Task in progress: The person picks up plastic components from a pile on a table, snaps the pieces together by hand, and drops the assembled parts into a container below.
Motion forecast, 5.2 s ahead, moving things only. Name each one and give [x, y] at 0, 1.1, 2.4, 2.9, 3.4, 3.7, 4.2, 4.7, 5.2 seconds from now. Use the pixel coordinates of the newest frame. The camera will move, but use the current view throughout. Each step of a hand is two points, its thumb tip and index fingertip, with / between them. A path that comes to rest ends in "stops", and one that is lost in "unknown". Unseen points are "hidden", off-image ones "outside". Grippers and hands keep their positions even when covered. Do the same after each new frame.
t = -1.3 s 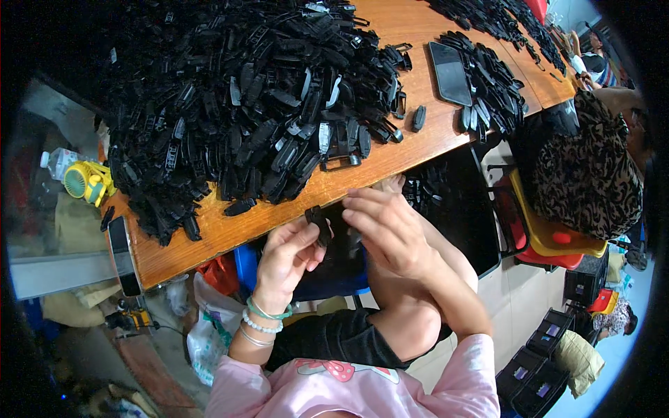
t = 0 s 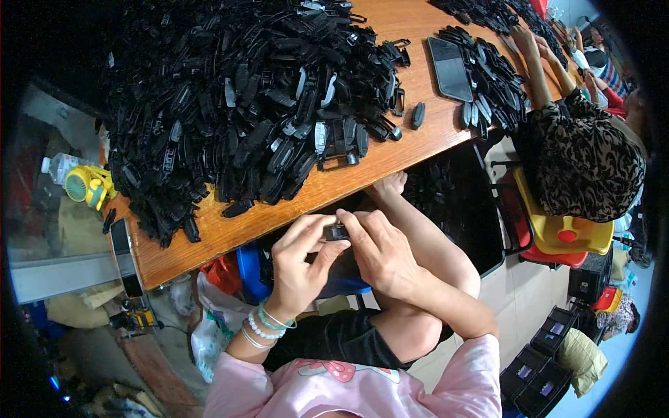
black plastic clip frame: [338, 161] [339, 168] [323, 223] [322, 220] [319, 233] hidden hidden hidden hidden
black plastic clip cover: hidden hidden [295, 182] [295, 182] [295, 182] [295, 182] [301, 188] [316, 217] [307, 221]
black plastic clip frame: hidden hidden [338, 138] [338, 138] [338, 138] [338, 138] [356, 151] [325, 210] [319, 219]
left hand: [339, 239]/[333, 218] [308, 174]/[300, 169] [313, 235]/[304, 212] [314, 233]/[309, 212] [311, 234]/[315, 216] [314, 230]/[307, 213] [297, 196]/[293, 186] [313, 223]/[309, 205] [310, 232]/[305, 212]
right hand: [355, 244]/[341, 210] [352, 180]/[351, 172] [333, 234]/[319, 207] [341, 237]/[322, 207] [324, 241]/[324, 217] [332, 230]/[331, 219] [349, 150]/[356, 139] [332, 220]/[323, 192] [333, 236]/[318, 204]

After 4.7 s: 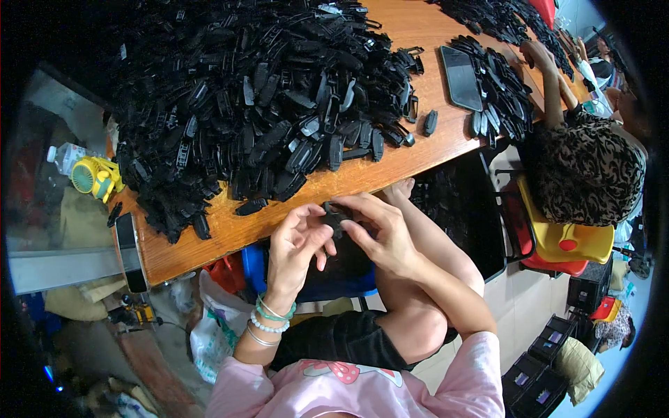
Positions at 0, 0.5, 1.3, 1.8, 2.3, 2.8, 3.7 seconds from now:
black plastic clip frame: [341, 213] [336, 222] [346, 235] hidden hidden hidden hidden
black plastic clip cover: [334, 152] [334, 152] [334, 152] [344, 148] [323, 204] [326, 222] [333, 217]
black plastic clip frame: [355, 154] [355, 154] [355, 154] [363, 171] [371, 187] [340, 221] [337, 219]
left hand: [325, 225]/[321, 207] [323, 235]/[318, 214] [335, 235]/[339, 214] [345, 157]/[326, 158] [333, 212]/[318, 218] [326, 232]/[324, 211] [343, 217]/[335, 200]
right hand: [344, 223]/[336, 195] [345, 239]/[331, 206] [346, 240]/[348, 223] [358, 171]/[358, 144] [362, 191]/[370, 164] [347, 228]/[339, 205] [344, 231]/[339, 201]

